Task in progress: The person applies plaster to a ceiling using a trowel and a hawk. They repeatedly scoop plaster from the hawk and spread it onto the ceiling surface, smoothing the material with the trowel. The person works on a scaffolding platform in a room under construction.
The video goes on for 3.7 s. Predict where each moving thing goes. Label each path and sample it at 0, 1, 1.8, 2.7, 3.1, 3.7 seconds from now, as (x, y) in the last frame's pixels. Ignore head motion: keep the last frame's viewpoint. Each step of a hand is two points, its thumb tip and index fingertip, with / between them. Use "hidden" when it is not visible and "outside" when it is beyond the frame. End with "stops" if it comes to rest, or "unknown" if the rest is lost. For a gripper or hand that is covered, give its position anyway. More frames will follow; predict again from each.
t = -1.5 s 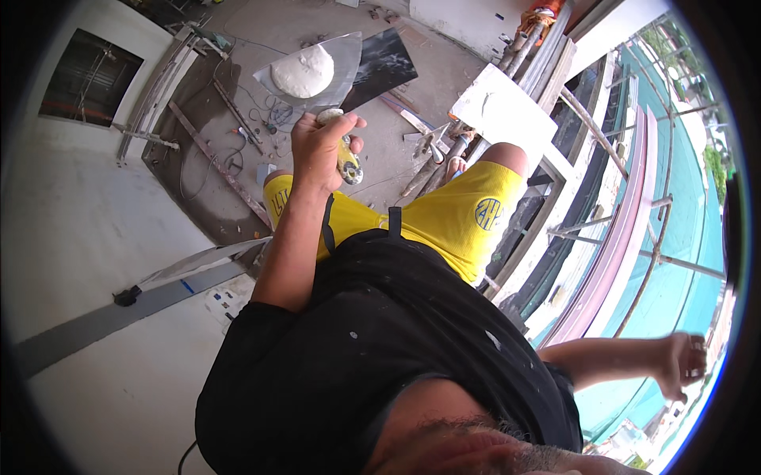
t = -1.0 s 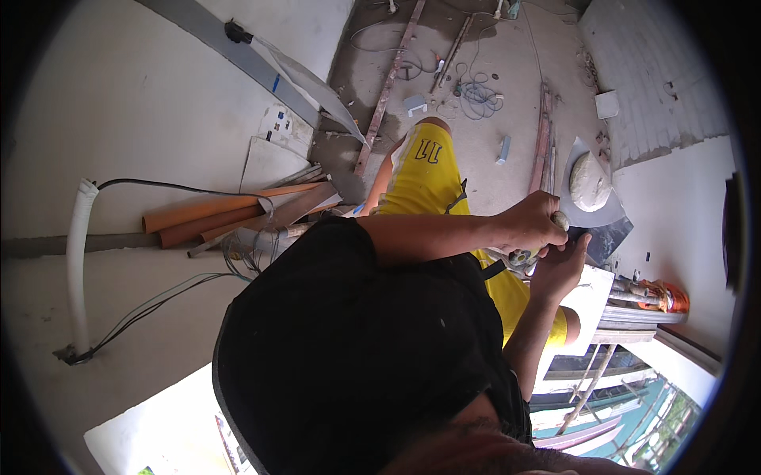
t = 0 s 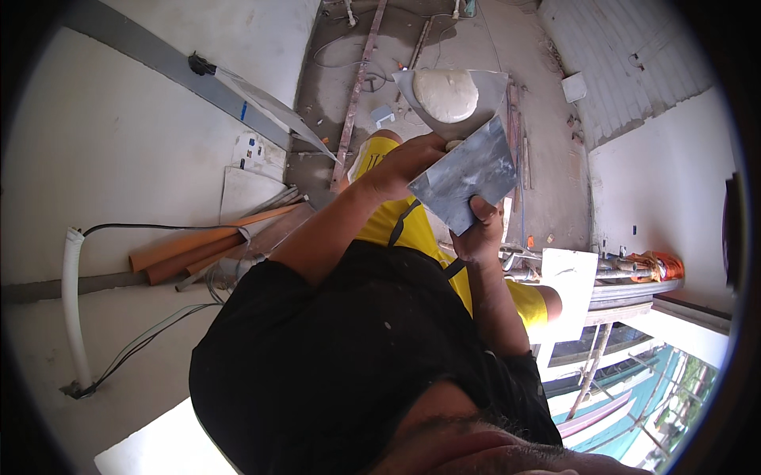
wide putty knife with yellow handle: (452, 109) (602, 57) hidden hidden hidden hidden
dark rectangular metal scraper plate: (466, 177) (611, 98) (606, 65) (527, 14) outside (344, 1)
left hand: (445, 181)/(461, 157) (79, 314)/(64, 311) (72, 312)/(57, 316) (73, 322)/(58, 327) (77, 345)/(60, 342) (90, 368)/(79, 370)
right hand: (476, 202)/(467, 167) (617, 119)/(607, 95) (615, 75)/(607, 59) (545, 31)/(525, 9) outside (356, 0)/outside

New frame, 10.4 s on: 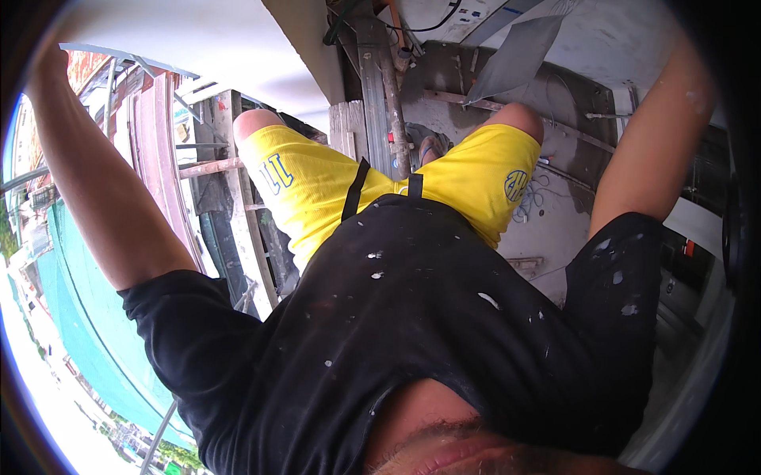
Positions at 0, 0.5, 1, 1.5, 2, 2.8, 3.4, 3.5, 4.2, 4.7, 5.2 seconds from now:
wide putty knife with yellow handle: hidden hidden hidden outside outside (534, 17) (542, 19) (539, 18) (532, 17) (541, 16) (558, 22)
dark rectangular metal scraper plate: hidden hidden (663, 58) (612, 55) (570, 43) (541, 65) (548, 68) (545, 67) (542, 66) (552, 69) (565, 73)

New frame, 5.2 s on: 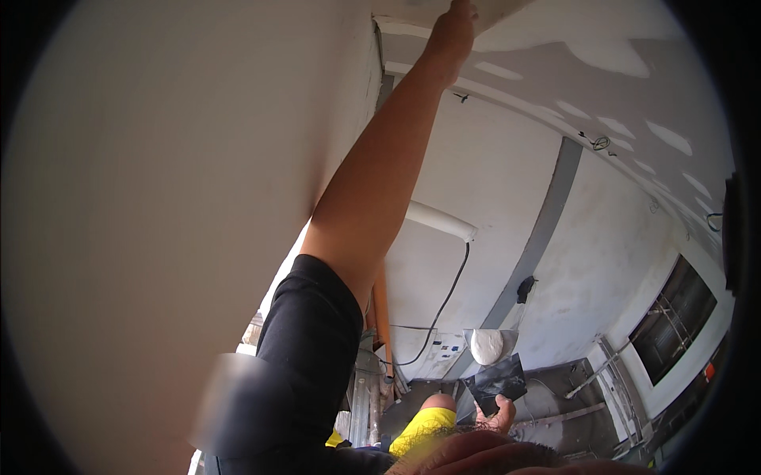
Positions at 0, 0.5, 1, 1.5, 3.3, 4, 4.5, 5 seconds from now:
left hand: outside/(469, 7) outside outside outside unknown

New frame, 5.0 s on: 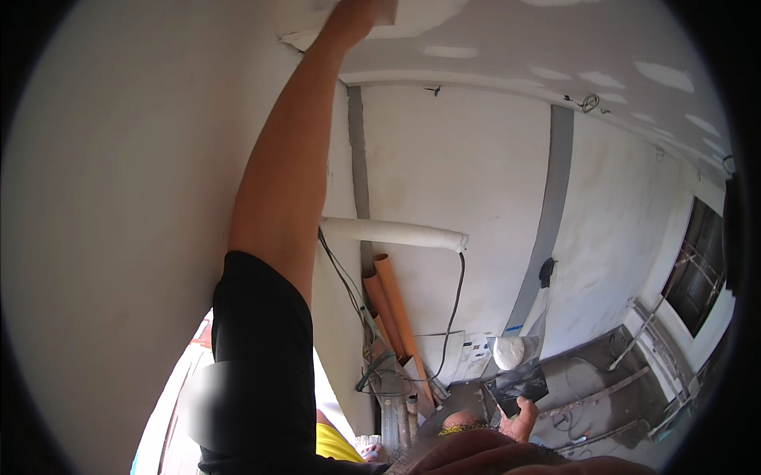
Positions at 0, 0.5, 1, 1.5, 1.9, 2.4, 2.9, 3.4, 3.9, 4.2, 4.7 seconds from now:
wide putty knife with yellow handle: (512, 359) (511, 352) (509, 351) (501, 357) (447, 367) (438, 367) (438, 364) (423, 359) (397, 303) (379, 249) (420, 310)
dark rectangular metal scraper plate: (518, 386) (518, 382) (516, 381) (514, 385) (467, 390) (461, 392) (462, 389) (455, 385) (489, 371) (512, 385) (457, 346)
left hand: (383, 3)/outside outside outside (418, 360)/(427, 355) (414, 462)/(414, 462) (414, 465)/(413, 464) (420, 439)/(426, 432) (437, 392)/(446, 371) (409, 321)/(422, 321) (397, 270)/(404, 264) (418, 347)/(426, 320)
right hand: (523, 400)/(521, 396) (515, 400)/(517, 391) (520, 398)/(519, 386) (522, 398)/(517, 389) (478, 401)/(475, 397) (471, 401)/(470, 398) (474, 401)/(471, 390) (469, 400)/(459, 377) (504, 387)/(491, 365) (524, 397)/(513, 383) (478, 358)/(464, 350)

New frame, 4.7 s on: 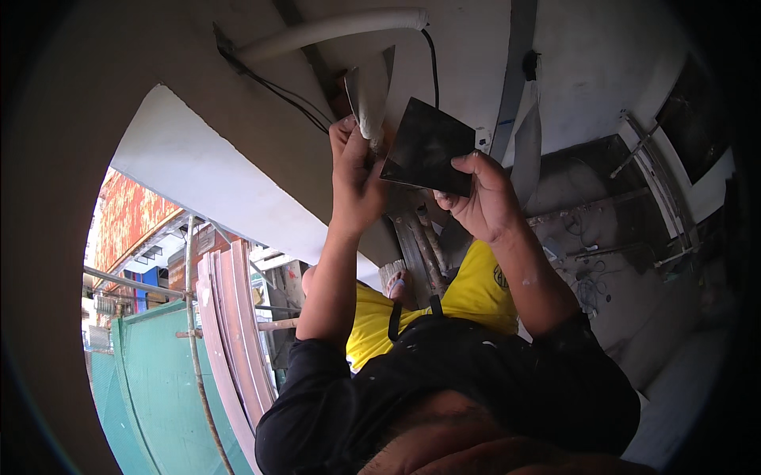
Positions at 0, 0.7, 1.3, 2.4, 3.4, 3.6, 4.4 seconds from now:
wide putty knife with yellow handle: (372, 113) (399, 157) (355, 159) (309, 115) (330, 196) (336, 194) (316, 155)
dark rectangular metal scraper plate: (429, 147) (469, 144) (499, 124) (494, 129) outside outside (335, 54)
left hand: (384, 157)/(382, 123) (372, 194)/(386, 152) (351, 188)/(357, 150) (318, 146)/(318, 109) (325, 231)/(337, 187) (330, 230)/(342, 183) (301, 206)/(315, 121)
right hand: (459, 159)/(440, 152) (489, 150)/(471, 145) (520, 139)/(511, 122) (517, 142)/(506, 127) outside outside (369, 67)/(343, 57)

